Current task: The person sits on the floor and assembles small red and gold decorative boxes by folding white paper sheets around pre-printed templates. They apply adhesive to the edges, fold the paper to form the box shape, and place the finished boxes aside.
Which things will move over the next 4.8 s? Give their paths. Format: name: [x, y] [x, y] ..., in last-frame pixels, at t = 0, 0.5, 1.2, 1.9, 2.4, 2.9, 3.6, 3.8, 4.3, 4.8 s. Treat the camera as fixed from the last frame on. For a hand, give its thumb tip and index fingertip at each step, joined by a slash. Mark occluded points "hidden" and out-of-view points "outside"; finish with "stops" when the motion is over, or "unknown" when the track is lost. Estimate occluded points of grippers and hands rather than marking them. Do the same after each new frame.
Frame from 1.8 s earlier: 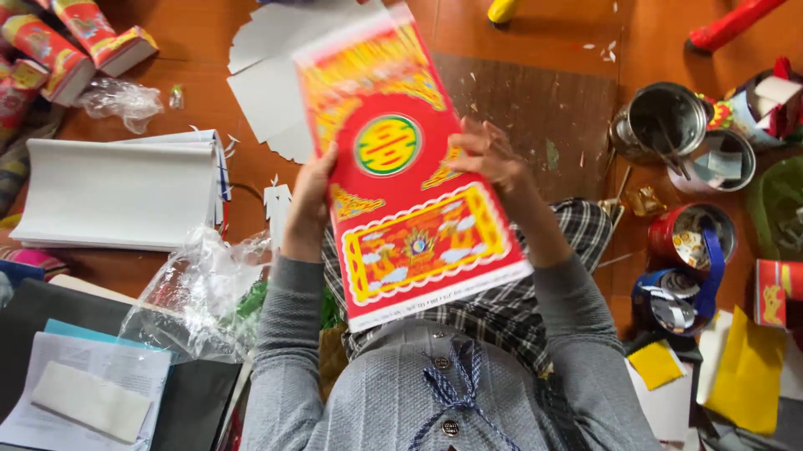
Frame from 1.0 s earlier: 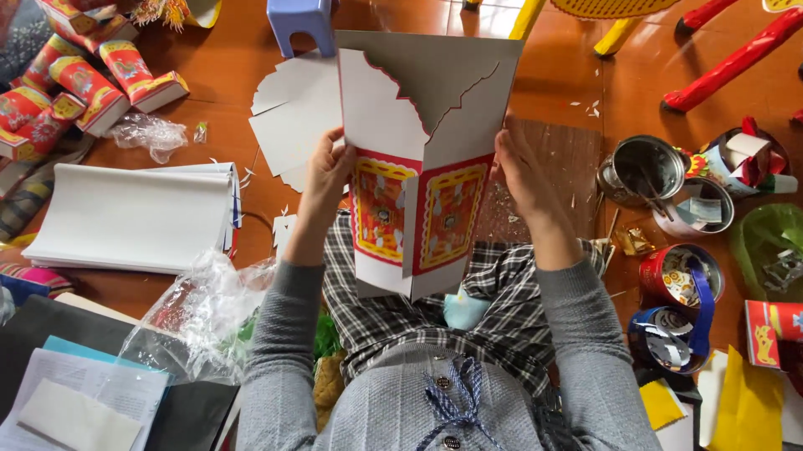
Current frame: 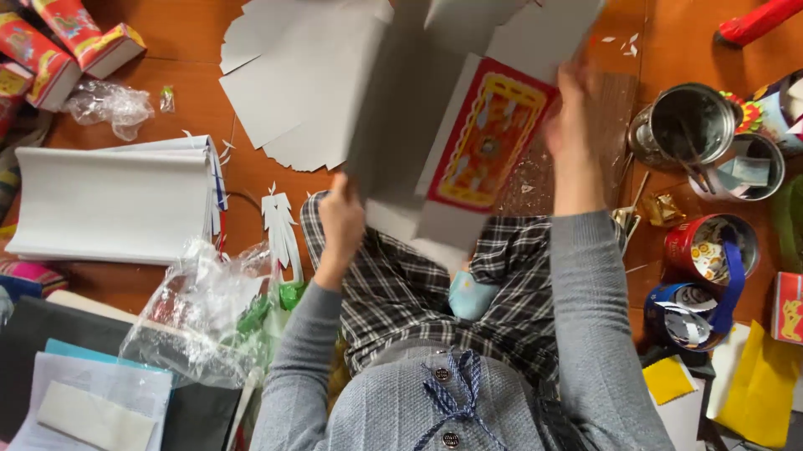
red and gold cardboard box template with grey back: [452, 119] [420, 116] [463, 120] [474, 104] [464, 94] [460, 103] [459, 108] [456, 110] [460, 104] [449, 112]
left hand: [355, 179]/[350, 166] [346, 178]/[345, 172] [433, 221]/[432, 225] [493, 154]/[507, 134] [496, 138]/[507, 116] [503, 125]/[511, 105] [505, 131]/[514, 103] [504, 138]/[512, 106] [503, 154]/[505, 120] [478, 145]/[468, 152]
right hand: [566, 66]/[580, 48] [470, 226]/[450, 182] [513, 185]/[521, 180] [595, 113]/[553, 111] [584, 77]/[548, 77] [627, 136]/[592, 130] [620, 147]/[592, 138] [583, 106]/[561, 99] [536, 70]/[524, 63] [499, 90]/[510, 75]

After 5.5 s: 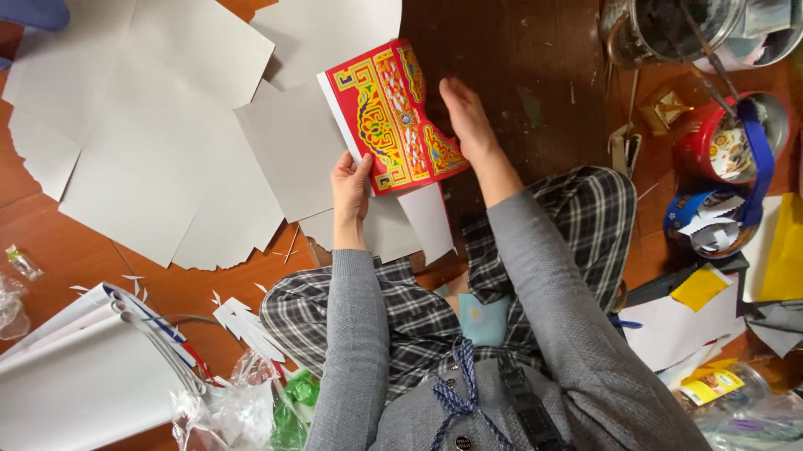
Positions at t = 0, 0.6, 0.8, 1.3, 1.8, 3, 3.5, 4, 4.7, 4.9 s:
red and gold cardboard box template with grey back: [351, 132] [352, 124] [353, 123] [357, 120] [360, 118] [360, 116] [354, 115] [392, 138] stops
left hand: [371, 155]/[369, 146] [386, 156]/[346, 128] [386, 152]/[363, 125] [390, 149]/[373, 125] [402, 152]/[380, 119] [467, 161]/[458, 119] [448, 162]/[435, 123] [472, 141]/[470, 96] [463, 122]/[463, 79] [462, 123]/[461, 78]
right hand: [441, 82]/[437, 79] [422, 89]/[433, 65] [416, 91]/[407, 60] [415, 125]/[409, 82] [427, 160]/[410, 113] outside outside [476, 25]/[480, 23] [473, 43]/outside [462, 25]/[477, 4]

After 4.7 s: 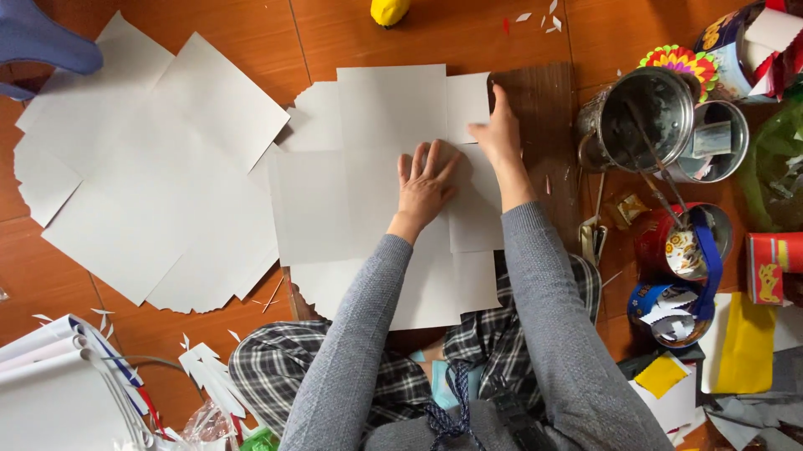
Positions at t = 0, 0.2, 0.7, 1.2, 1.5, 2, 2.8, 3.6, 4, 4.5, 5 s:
red and gold cardboard box template with grey back: [391, 200] [392, 199] [391, 202] [389, 201] [396, 202] [396, 204] [409, 209] [407, 196] [404, 199] stops
left hand: [455, 192]/[458, 155] [453, 192]/[456, 154] [433, 184]/[441, 168] [340, 140]/[290, 107] [321, 135]/[285, 106] [339, 114]/[323, 107] [400, 147]/[374, 117] [332, 138]/[262, 127] [338, 106]/[336, 65] [354, 93]/[363, 99] [369, 155]/[381, 124]
right hand: [469, 127]/[494, 89] [461, 113]/[474, 98] [419, 115]/[430, 87] [398, 131]/[425, 88] [408, 133]/[435, 95] [415, 136]/[430, 99] [414, 146]/[428, 104] [432, 83]/[419, 60] [402, 77]/[399, 73] [423, 79]/[416, 83] [418, 86]/[413, 77]

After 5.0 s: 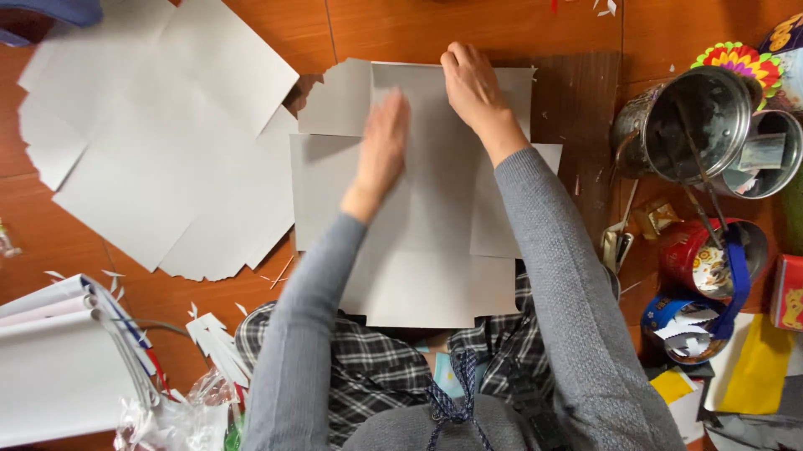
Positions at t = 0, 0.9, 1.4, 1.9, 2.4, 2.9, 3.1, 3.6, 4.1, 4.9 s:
red and gold cardboard box template with grey back: [424, 198] [415, 212] [425, 193] [434, 206] [450, 188] [440, 191] [436, 202] [376, 192] [361, 175] [353, 156]
left hand: [391, 141]/[406, 109] [337, 233]/[311, 209] [330, 238]/[318, 216] [404, 251]/[371, 209] [393, 218]/[406, 187] [423, 203]/[408, 168] [420, 233]/[406, 197] [388, 269]/[384, 255] [400, 289]/[402, 276] [392, 262]/[371, 255]
right hand: [451, 71]/[446, 60] [414, 149]/[404, 142] [365, 138]/[360, 107] [367, 224]/[380, 188] [441, 201]/[453, 204] [443, 199]/[459, 201] [440, 207]/[457, 205] [342, 278]/[338, 297] [423, 270]/[424, 273] [432, 247]/[447, 241]

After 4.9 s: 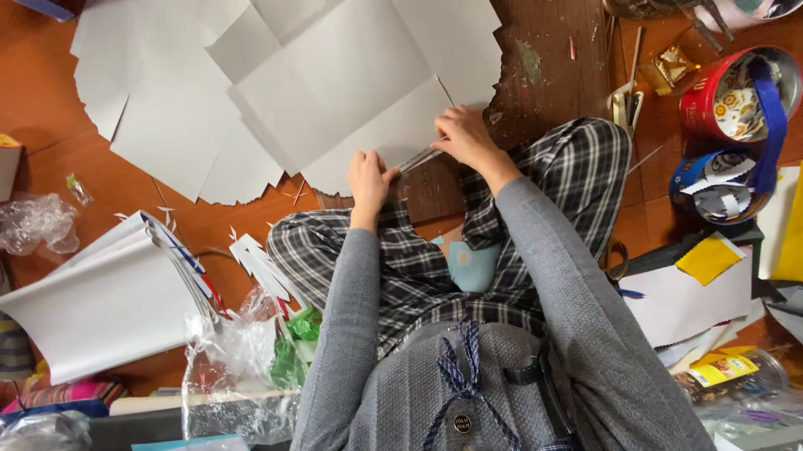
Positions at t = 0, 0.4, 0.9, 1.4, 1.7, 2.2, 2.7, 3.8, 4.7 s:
red and gold cardboard box template with grey back: [345, 69] [341, 65] [343, 69] [353, 95] [353, 91] [354, 95] [356, 90] [357, 89] [350, 95]
left hand: [398, 170]/[378, 165] [392, 174]/[371, 167] [399, 175]/[393, 167] [387, 203]/[384, 204] [393, 207]/[390, 207] [462, 142]/[457, 102] [457, 136]/[463, 114] [448, 142]/[466, 125] [426, 150]/[413, 104]
right hand: [432, 147]/[446, 135] [445, 141]/[456, 120] [481, 115]/[483, 100] [496, 106]/[483, 105] [469, 75]/[479, 68] [469, 67]/[471, 50] [474, 47]/[483, 37] [435, 8]/outside [415, 54]/[403, 19]

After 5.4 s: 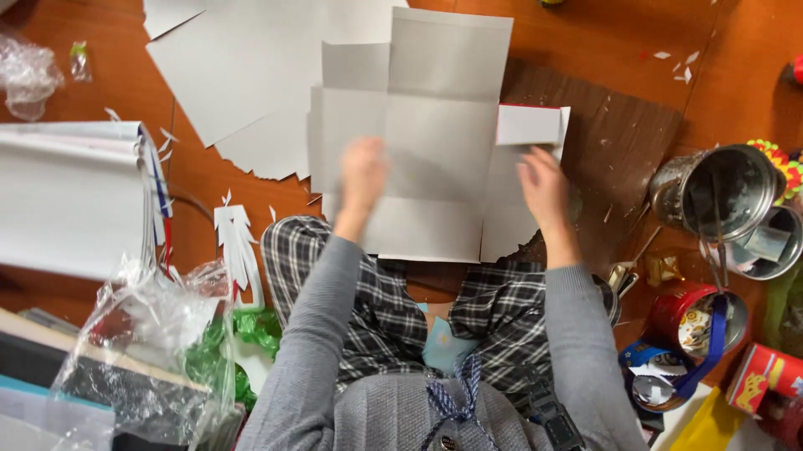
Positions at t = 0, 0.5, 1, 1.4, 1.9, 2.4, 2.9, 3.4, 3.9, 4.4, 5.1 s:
red and gold cardboard box template with grey back: [433, 150] [447, 139] [465, 144] [449, 155] [444, 197] [439, 188] [453, 191] [452, 195] [444, 193] [439, 183] [437, 195]
left hand: [390, 166]/[390, 150] [337, 150]/[338, 146] [406, 167]/[403, 130] [364, 198]/[370, 153] [378, 200]/[362, 154] [340, 151]/[353, 136] [379, 174]/[390, 140] [368, 111]/[369, 101] [390, 91]/[391, 88] [382, 89]/[387, 83] [394, 118]/[399, 83]
right hand: [513, 171]/[523, 153] [420, 179]/[423, 155] [409, 149]/[407, 128] [453, 34]/outside [413, 84]/[413, 83] [416, 65]/[413, 65] [414, 74]/[412, 78] [407, 79]/[407, 78] [420, 85]/[424, 76] [454, 63]/[454, 73] [412, 102]/[403, 83]

